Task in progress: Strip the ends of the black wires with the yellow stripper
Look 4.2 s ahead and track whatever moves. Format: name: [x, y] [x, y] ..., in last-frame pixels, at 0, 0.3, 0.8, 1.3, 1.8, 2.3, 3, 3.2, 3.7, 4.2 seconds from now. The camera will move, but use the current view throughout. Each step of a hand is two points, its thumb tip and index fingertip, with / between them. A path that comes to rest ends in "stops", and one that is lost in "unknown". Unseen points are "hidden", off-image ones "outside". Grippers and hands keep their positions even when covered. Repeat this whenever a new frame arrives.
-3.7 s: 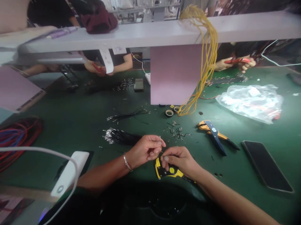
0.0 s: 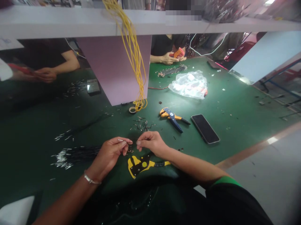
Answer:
yellow and black wire stripper: [146, 164] [146, 164] [146, 164] [146, 164] [146, 168] [148, 157] [145, 136] [143, 138] [138, 142] [137, 143]
single thin black wire: [134, 143] [135, 146] [136, 150] [134, 150] [127, 146] [127, 143] stops
left hand: [129, 143]/[130, 142] [130, 149]/[132, 148] [133, 152]/[133, 154] [129, 151]/[130, 152] [125, 145]/[125, 147] [125, 143]/[125, 145] [124, 143]/[124, 146] [124, 145]/[124, 147] [126, 147]/[129, 146] [126, 148]/[127, 154]
right hand: [136, 143]/[139, 145] [139, 141]/[141, 143] [139, 145]/[140, 146] [137, 146]/[139, 148] [152, 172]/[143, 160] [156, 164]/[145, 154] [152, 151]/[139, 142] [150, 157]/[138, 146] [143, 157]/[131, 139] [144, 156]/[133, 138]

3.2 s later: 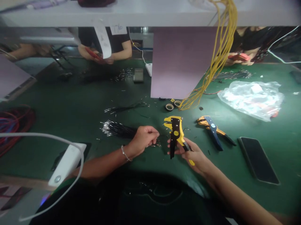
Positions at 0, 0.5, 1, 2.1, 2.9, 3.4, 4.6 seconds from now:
yellow and black wire stripper: [176, 136] [169, 137] [168, 138] [169, 139] [167, 135] [166, 135] [164, 135]
left hand: [159, 134]/[158, 137] [161, 138]/[163, 138] [160, 139]/[161, 144] [161, 140]/[165, 144] [163, 137]/[160, 143] stops
right hand: [183, 157]/[172, 141] [174, 153]/[167, 132] [174, 153]/[169, 132] [172, 151]/[169, 137] stops

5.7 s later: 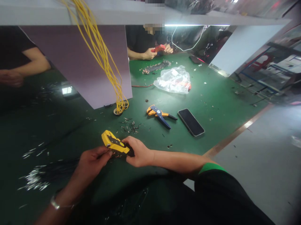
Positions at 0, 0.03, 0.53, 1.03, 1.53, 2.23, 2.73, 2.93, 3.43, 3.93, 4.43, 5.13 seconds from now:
yellow and black wire stripper: [118, 146] [118, 146] [121, 151] [121, 149] [121, 148] [120, 149] [123, 147] [123, 145] [127, 143] [119, 162] [128, 140] [124, 147]
single thin black wire: [111, 151] [112, 150] [112, 153] [112, 152] [112, 152] [111, 152] [115, 149] [116, 147] [116, 146] [107, 146] [111, 146] [113, 153]
left hand: [113, 152]/[112, 157] [113, 152]/[111, 158] [116, 153]/[118, 155] [113, 155]/[118, 157] [112, 155]/[116, 158] [112, 154]/[113, 161] [114, 151]/[118, 153] [114, 150]/[119, 148] [112, 148]/[116, 147] [108, 146]/[110, 145] [109, 149]/[110, 150] [111, 153]/[112, 155]
right hand: [128, 156]/[121, 145] [129, 156]/[122, 145] [131, 161]/[121, 149] [130, 159]/[121, 149] [130, 158]/[121, 149] [128, 157]/[121, 150] [127, 155]/[123, 150] [126, 154]/[125, 152] [126, 156]/[124, 149] [126, 173]/[117, 160] [130, 154]/[124, 146] [131, 166]/[118, 156]

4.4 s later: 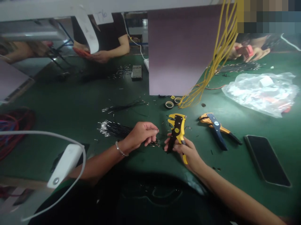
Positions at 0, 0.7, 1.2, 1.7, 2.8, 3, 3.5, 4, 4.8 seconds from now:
yellow and black wire stripper: [177, 133] [171, 138] [172, 140] [173, 141] [172, 144] [172, 143] [174, 141] [175, 141] [169, 145]
single thin black wire: [160, 131] [160, 137] [157, 129] [155, 128] [153, 131] [153, 130] [153, 128] stops
left hand: [158, 132]/[158, 133] [158, 137]/[158, 139] [155, 131]/[155, 133] [153, 129]/[155, 130] [152, 132]/[155, 133] [152, 132]/[155, 133] [152, 130]/[154, 128] [154, 127]/[155, 125] [156, 128]/[153, 129]
right hand: [175, 148]/[170, 137] [173, 158]/[163, 142] [172, 158]/[164, 143] [178, 161]/[164, 145] [173, 161]/[165, 152] [173, 160]/[167, 152] [173, 158]/[169, 151] [172, 158]/[168, 151] [173, 162]/[168, 158]

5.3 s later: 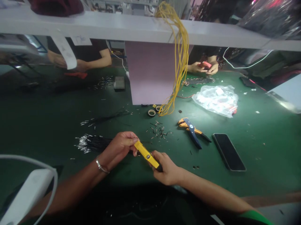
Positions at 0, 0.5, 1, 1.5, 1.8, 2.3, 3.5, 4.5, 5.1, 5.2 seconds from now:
yellow and black wire stripper: [150, 157] [149, 154] [147, 155] [147, 153] [149, 150] [149, 150] [158, 150] [158, 151] [158, 154] [158, 154]
right hand: [156, 171]/[152, 166] [154, 168]/[152, 164] [154, 169]/[151, 162] [155, 168]/[153, 162] [155, 166]/[154, 162] [155, 165]/[153, 161] [157, 167]/[154, 163] [156, 168]/[153, 163] stops

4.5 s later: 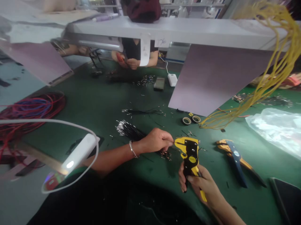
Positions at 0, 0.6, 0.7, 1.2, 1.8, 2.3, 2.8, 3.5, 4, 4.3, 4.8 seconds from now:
left hand: [172, 144]/[172, 148] [170, 143]/[170, 146] [170, 144]/[170, 147] [170, 145]/[170, 147] [170, 144]/[170, 147] [170, 143]/[170, 146] [171, 143]/[170, 146] [170, 142]/[170, 145] [170, 143]/[170, 145] [167, 139]/[168, 143] [168, 140]/[169, 144]
right hand: [186, 177]/[183, 171] [183, 178]/[181, 174] [183, 178]/[181, 174] [184, 178]/[181, 172] [187, 182]/[182, 172] [190, 182]/[183, 170] [193, 181]/[184, 169] [193, 181]/[184, 169] [192, 180]/[184, 167] [193, 181]/[183, 168] [191, 179]/[182, 165]

